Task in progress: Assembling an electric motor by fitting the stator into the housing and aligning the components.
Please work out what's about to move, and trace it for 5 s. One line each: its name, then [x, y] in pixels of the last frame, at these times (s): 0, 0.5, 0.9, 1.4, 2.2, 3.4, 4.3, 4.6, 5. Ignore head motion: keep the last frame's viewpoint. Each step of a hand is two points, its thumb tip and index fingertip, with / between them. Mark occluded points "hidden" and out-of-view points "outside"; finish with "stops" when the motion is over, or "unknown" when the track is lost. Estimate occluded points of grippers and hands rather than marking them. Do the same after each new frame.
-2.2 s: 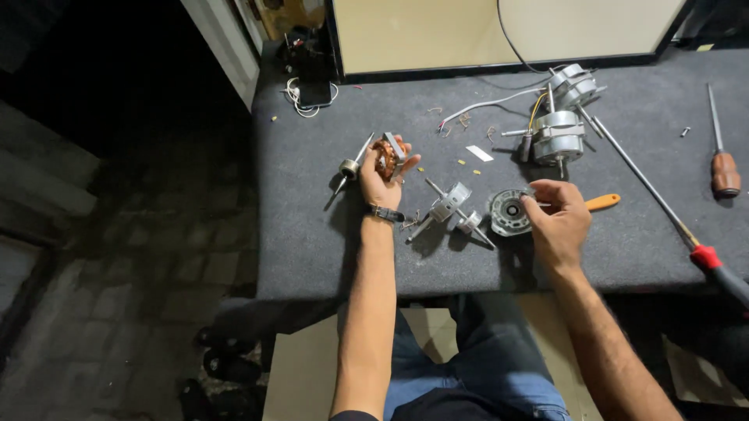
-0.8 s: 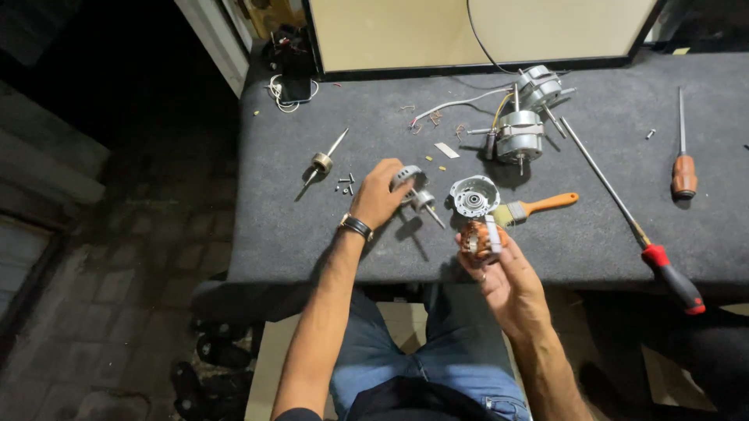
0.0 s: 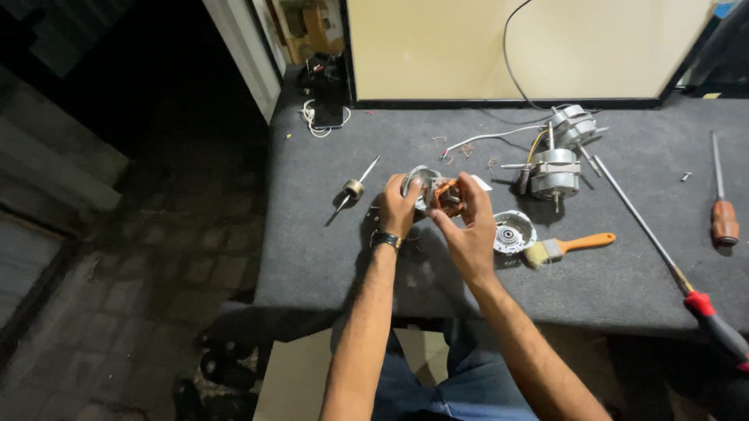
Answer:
copper-wound stator: [448, 196] [426, 194] [427, 195] [434, 191] [441, 194] [431, 193] [431, 194] [413, 183] [407, 177]
motor housing half with rotor shaft: [423, 187] [420, 187] [421, 187] [424, 186] [429, 189] [424, 185] [431, 187] [416, 179] [410, 175]
left hand: [418, 180]/[417, 182] [409, 179]/[416, 184] [413, 179]/[421, 183] [412, 178]/[424, 181] [420, 182]/[429, 185] [427, 198]/[428, 181] [420, 188]/[432, 179] [394, 181]/[405, 177] [385, 172]/[402, 167]
right hand: [428, 212]/[463, 174] [414, 211]/[439, 174] [414, 211]/[437, 175] [422, 202]/[452, 184] [422, 203]/[454, 177] [424, 210]/[463, 173] [444, 202]/[450, 181] [448, 212]/[463, 186] [494, 252]/[498, 226]

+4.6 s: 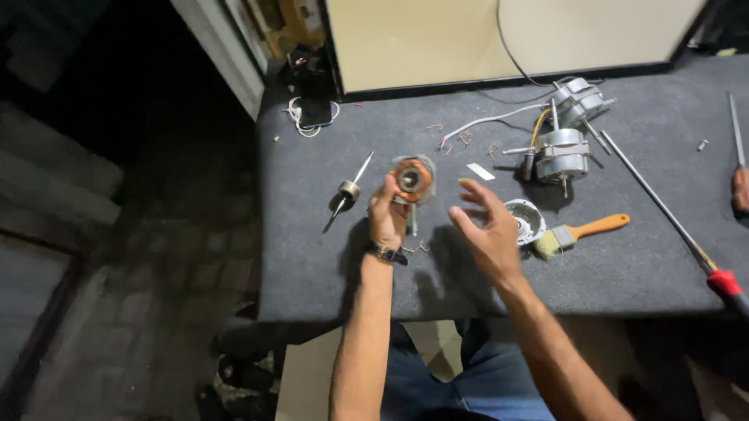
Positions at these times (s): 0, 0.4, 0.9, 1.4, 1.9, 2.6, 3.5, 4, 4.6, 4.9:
copper-wound stator: [411, 179] [403, 175] [424, 182] [423, 183] [418, 181] [420, 185] [431, 183] [428, 180] [428, 184] [430, 191]
round vented motor end cover: [524, 222] [510, 221] [490, 217] [468, 223] [476, 226] [476, 243] [441, 205] [446, 202] [445, 194] [462, 188]
left hand: [390, 179]/[401, 173] [379, 171]/[397, 164] [405, 178]/[416, 172] [406, 177]/[417, 174] [398, 176]/[411, 172] [405, 180]/[412, 169] [411, 188]/[419, 172] [411, 183]/[419, 171] [418, 183]/[421, 174] [417, 182]/[418, 174]
right hand: [450, 210]/[464, 180] [502, 244]/[504, 217] [495, 219]/[490, 207] [463, 245]/[472, 218] [479, 224]/[483, 225] [478, 257]/[482, 213] [442, 214]/[455, 183] [455, 201]/[468, 190] [431, 213]/[459, 186] [466, 194]/[469, 185]

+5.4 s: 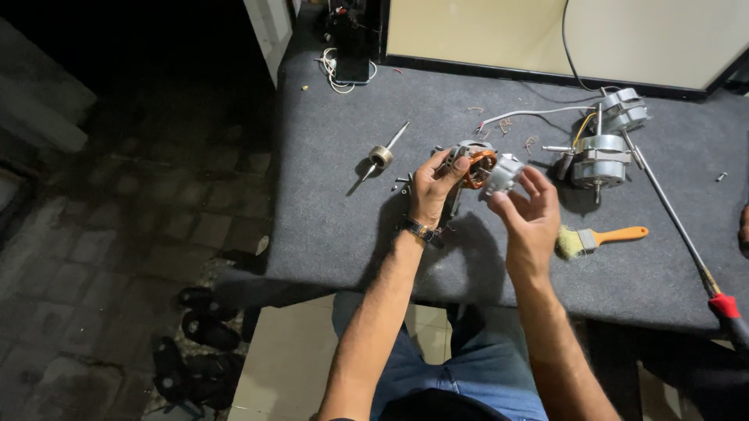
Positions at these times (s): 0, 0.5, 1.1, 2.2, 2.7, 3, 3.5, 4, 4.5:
copper-wound stator: [479, 167] [477, 160] [472, 161] [480, 160] [499, 178] [502, 174] hidden hidden hidden
motor housing half with rotor shaft: [470, 156] [469, 153] [469, 153] [478, 155] [496, 173] [502, 169] [490, 169] [499, 172] [500, 173]
round vented motor end cover: [503, 175] [498, 172] [489, 171] [480, 176] [498, 194] [499, 188] [487, 184] [495, 189] [499, 190]
left hand: [470, 159]/[466, 148] [469, 156]/[466, 143] [466, 156]/[465, 145] [472, 183]/[470, 150] [496, 201]/[497, 166] [503, 196]/[501, 161] [488, 179]/[487, 165] [497, 184]/[493, 165] [485, 177]/[490, 154]
right hand: [493, 193]/[527, 168] [482, 193]/[528, 163] [471, 186]/[516, 156] [481, 200]/[529, 159] [481, 215]/[507, 176] [489, 203]/[509, 177] [483, 205]/[502, 174] [497, 201]/[506, 179] [498, 202]/[508, 179]

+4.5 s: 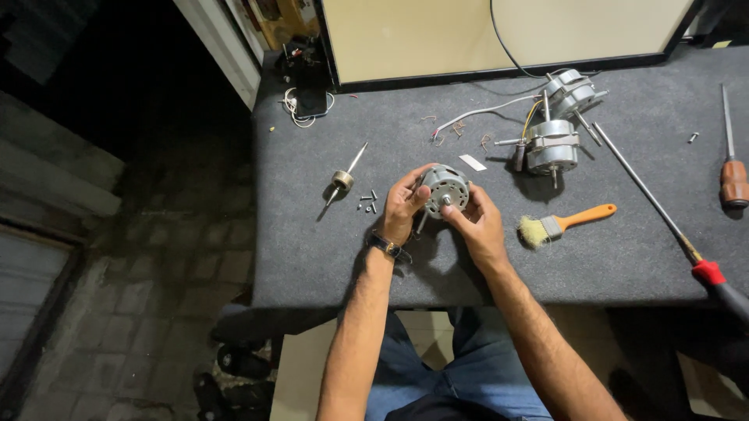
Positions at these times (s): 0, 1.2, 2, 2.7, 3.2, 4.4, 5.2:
motor housing half with rotor shaft: [442, 179] [438, 178] [436, 179] [435, 178] [435, 179] [427, 191] [444, 208]
round vented motor end cover: [445, 195] [441, 195] [440, 195] [439, 195] [437, 194] [423, 175] [443, 188]
left hand: [425, 186]/[434, 162] [427, 195]/[433, 164] [432, 197]/[431, 163] [430, 196]/[429, 165] [431, 193]/[429, 163] [416, 164]/[419, 177] [444, 177]/[442, 190]
right hand: [444, 206]/[454, 183] [448, 203]/[453, 182] [448, 204]/[454, 182] [448, 205]/[454, 183] [446, 204]/[454, 182] [473, 192]/[462, 182] [453, 180]/[445, 174]

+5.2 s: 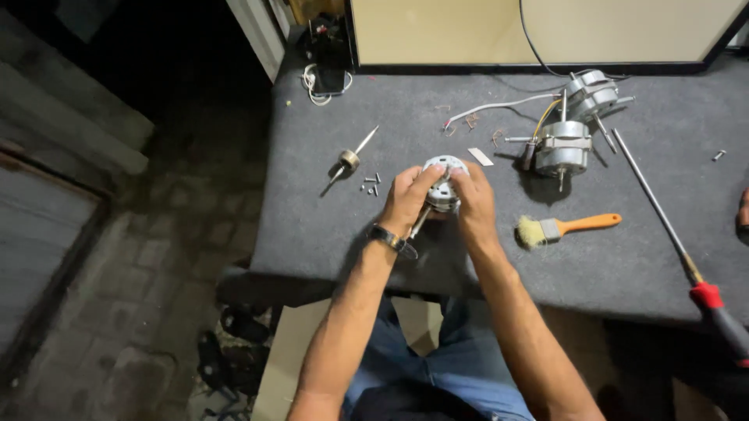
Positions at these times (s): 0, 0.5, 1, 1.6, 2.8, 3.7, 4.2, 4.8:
copper-wound stator: hidden hidden [393, 195] [397, 200] [415, 220] hidden hidden hidden
motor housing half with rotor shaft: [444, 198] [437, 210] [402, 196] [406, 202] [424, 223] [430, 191] stops
round vented motor end cover: [445, 178] [437, 192] [380, 195] [386, 198] [406, 217] [430, 205] stops
left hand: [446, 167]/[444, 180] [431, 182]/[434, 181] [366, 190]/[393, 184] [372, 193]/[415, 186] [392, 199]/[431, 196] [416, 208]/[413, 179] [422, 205]/[414, 178] [423, 207]/[417, 181]
right hand: [455, 171]/[449, 164] [474, 187]/[452, 174] [424, 208]/[425, 193] [430, 206]/[427, 215] [432, 238]/[442, 247] [456, 193]/[450, 184] [444, 210]/[441, 184] [447, 208]/[442, 186]

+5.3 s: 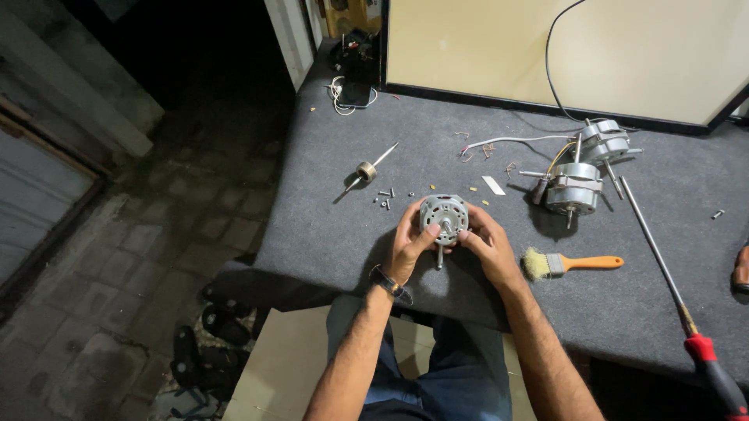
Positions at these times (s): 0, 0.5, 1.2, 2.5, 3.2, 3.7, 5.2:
motor housing half with rotor shaft: [444, 210] [448, 210] [461, 207] [466, 200] stops
round vented motor end cover: [445, 220] [453, 222] [465, 217] [468, 208] stops
small silver screw: [392, 192] [392, 192] [392, 192] [392, 192] [395, 186] [448, 190] [452, 187]
left hand: [438, 224]/[433, 197] [445, 232]/[436, 197] [409, 221]/[404, 202] [380, 199]/[385, 194] [394, 188]/[392, 188] [448, 190]/[448, 187] [452, 187]/[450, 185]
right hand: [459, 231]/[454, 202] [466, 229]/[460, 205] [476, 223]/[473, 205] [478, 216]/[476, 198] stops

